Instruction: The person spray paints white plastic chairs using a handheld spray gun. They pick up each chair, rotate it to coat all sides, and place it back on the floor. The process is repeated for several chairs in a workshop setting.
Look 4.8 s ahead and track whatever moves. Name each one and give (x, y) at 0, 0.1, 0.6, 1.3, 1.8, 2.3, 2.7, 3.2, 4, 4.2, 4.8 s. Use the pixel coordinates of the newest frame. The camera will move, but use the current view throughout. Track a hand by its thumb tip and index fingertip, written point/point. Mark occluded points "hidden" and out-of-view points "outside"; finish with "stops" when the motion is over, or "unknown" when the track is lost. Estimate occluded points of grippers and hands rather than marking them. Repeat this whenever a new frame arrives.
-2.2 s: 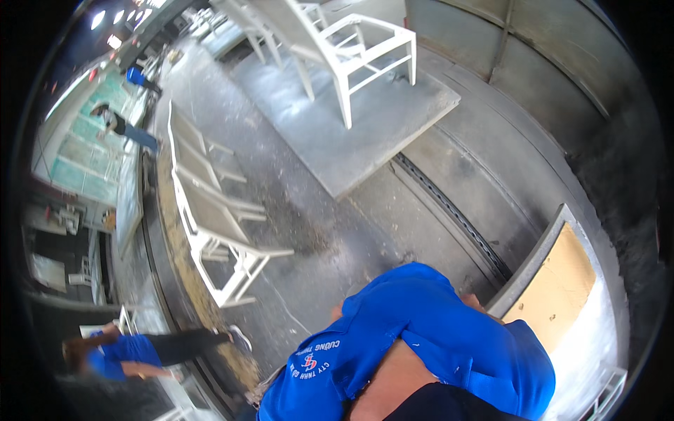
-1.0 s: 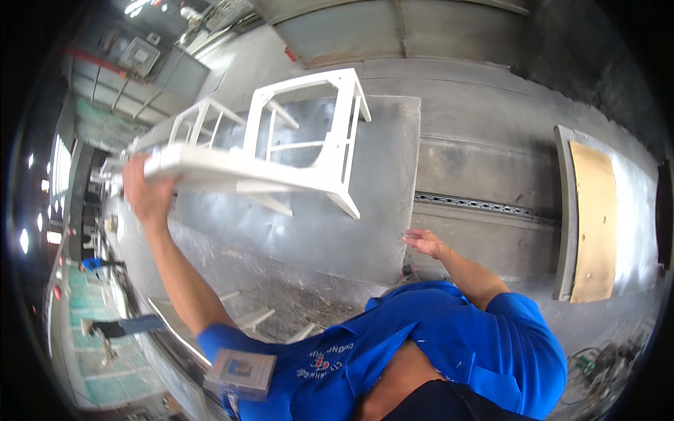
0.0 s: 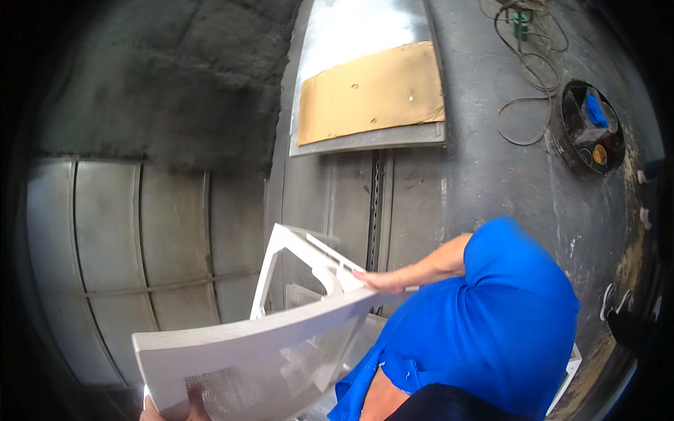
white cane-back chair: (300, 310) (296, 285) (303, 145) (328, 45) (333, 45) (335, 73) stops
left hand: (193, 383)/(155, 388) (167, 367)/(134, 375) (117, 198)/(85, 186) outside (236, 6)/(210, 14) (414, 53)/(418, 60) outside outside/(517, 2) outside unknown
right hand: (352, 271)/(348, 289) (358, 235)/(348, 256) (381, 111)/(365, 128) (376, 24)/(370, 41) (417, 42)/(420, 61) (533, 42)/(535, 57) (536, 22)/(536, 35) (549, 17)/(541, 18) unknown

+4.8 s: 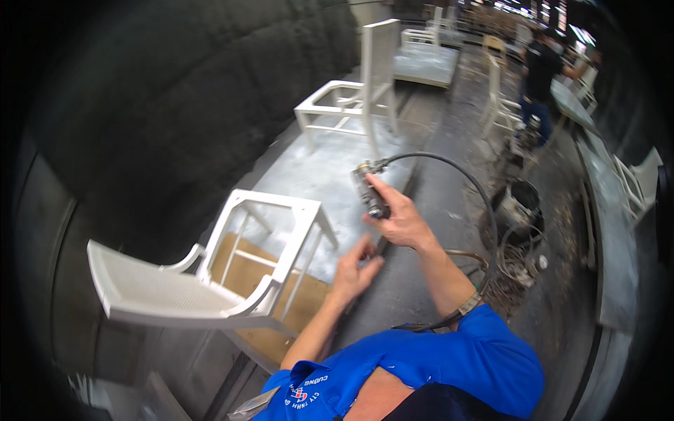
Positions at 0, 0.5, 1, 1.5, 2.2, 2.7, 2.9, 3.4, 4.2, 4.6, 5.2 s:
white cane-back chair: (232, 276) (232, 276) (232, 276) (232, 276) (233, 297) (230, 304) (226, 300) (225, 300) (224, 292) stops
spray gun with hose: (369, 187) (322, 91) (273, 19) (260, 19) (227, 203) (246, 226) (249, 227) (264, 196) (253, 194) (240, 220) (193, 240)
left hand: (379, 261)/(369, 238) (375, 293)/(370, 290) (368, 242)/(356, 223) (130, 337)/(118, 330) (93, 243)/(90, 243) (85, 268)/(84, 271) (83, 267)/(84, 271) (83, 269)/(83, 273) (69, 289)/(92, 286) (70, 277)/(96, 275) (78, 261)/(101, 264)
right hand: (364, 216)/(371, 173) (327, 87)/(334, 69) (265, 17)/(267, 10) (254, 15)/(252, 18) (261, 204)/(255, 181) (271, 262)/(258, 245) (266, 265)/(253, 249) (272, 219)/(270, 203) (291, 234)/(283, 214) (280, 240)/(275, 217) (219, 252)/(215, 231)

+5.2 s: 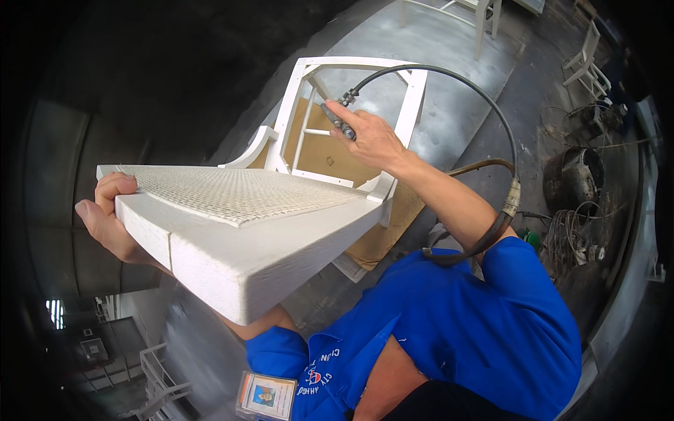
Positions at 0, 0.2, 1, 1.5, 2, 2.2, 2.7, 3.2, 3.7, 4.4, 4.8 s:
white cane-back chair: (316, 179) (319, 179) (342, 151) (369, 70) (403, 36) (410, 37) (416, 38) stops
spray gun with hose: (339, 116) (353, 116) (510, 128) (559, 137) (563, 148) (530, 127) (406, 49) (365, 29) (402, 33) (362, 26) (398, 27)
left hand: (80, 208)/(129, 190) (81, 207)/(128, 189) (105, 153)/(109, 134) unknown
right hand: (334, 132)/(329, 102) (348, 132)/(346, 102) (505, 132)/(511, 111) (564, 131)/(568, 121) (571, 140)/(575, 130) (535, 126)/(537, 106) (397, 53)/(406, 31) (352, 31)/(364, 17) (387, 31)/(403, 20) (351, 29)/(362, 14) (384, 27)/(399, 17)

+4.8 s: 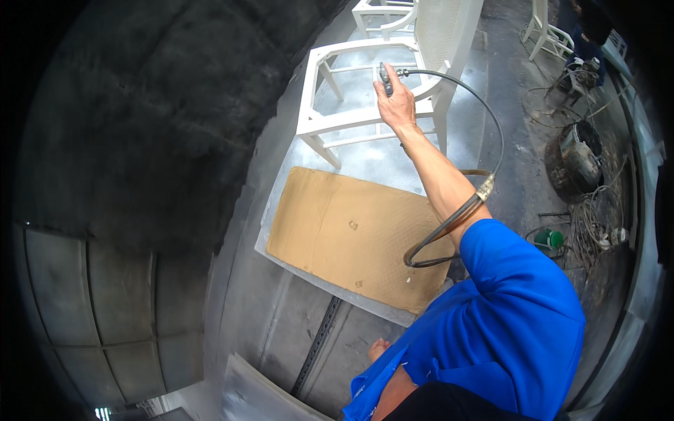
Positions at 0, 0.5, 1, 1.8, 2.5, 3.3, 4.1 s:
white cane-back chair: (400, 79) (400, 79) (400, 79) (400, 79) (400, 79) (400, 79) (452, 57)
spray gun with hose: (386, 78) (438, 141) (524, 241) (561, 221) (563, 243) (579, 241) (579, 241)
left hand: (382, 338)/(383, 339) (384, 317)/(387, 317) (471, 215)/(467, 214) (596, 234)/(590, 230) (587, 233)/(583, 233) (459, 147)/(435, 146) (533, 72)/(516, 62)
right hand: (374, 83)/(385, 65) (442, 155)/(444, 123) (544, 256)/(555, 234) (593, 298)/(586, 288) (610, 303)/(612, 305) (561, 294)/(552, 302) (539, 204)/(536, 206)

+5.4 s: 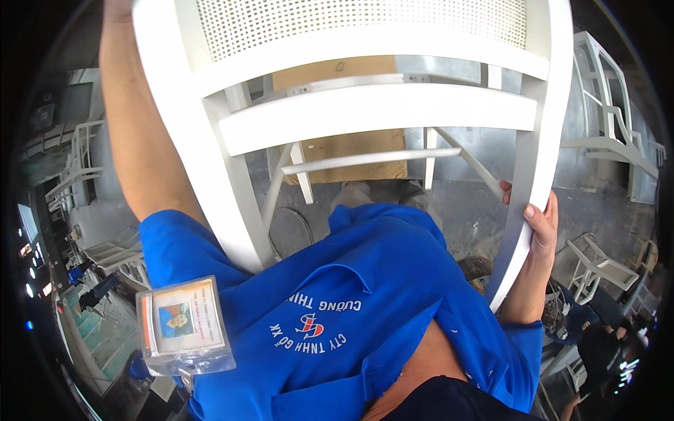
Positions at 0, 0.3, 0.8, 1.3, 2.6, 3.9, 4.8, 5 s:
white cane-back chair: (374, 100) (340, 119) (348, 116) (345, 82) (348, 95) stops
spray gun with hose: (393, 319) (393, 319) (393, 319) (393, 319) (393, 319) (405, 365) (616, 271) hidden
right hand: (525, 211)/(513, 183) (464, 199)/(460, 189) (436, 150)/(439, 159) (415, 61)/(412, 73) (359, 341)/(363, 344) (392, 397)/(421, 401) (614, 327)/(632, 291) unknown

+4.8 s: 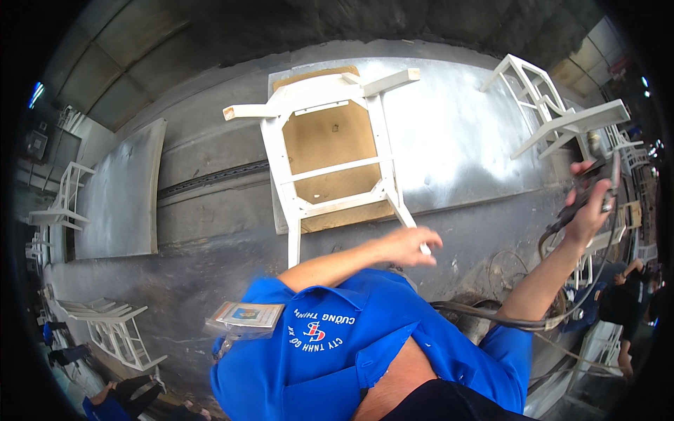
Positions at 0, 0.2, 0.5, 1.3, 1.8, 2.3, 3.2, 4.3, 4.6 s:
spray gun with hose: (592, 177) (626, 119) (604, 67) outside (299, 43) (295, 71) (337, 63) (300, 57) (312, 28)
left hand: (431, 265)/(441, 245) (461, 288)/(469, 279) (501, 250)/(495, 250) (410, 223)/(414, 216) (359, 238)/(360, 240) (339, 237)/(339, 242) (322, 236)/(327, 239) (351, 246)/(354, 239) (367, 258)/(366, 250)
right hand: (606, 177)/(602, 153) (638, 124)/(625, 102) (612, 69)/(607, 52) unknown

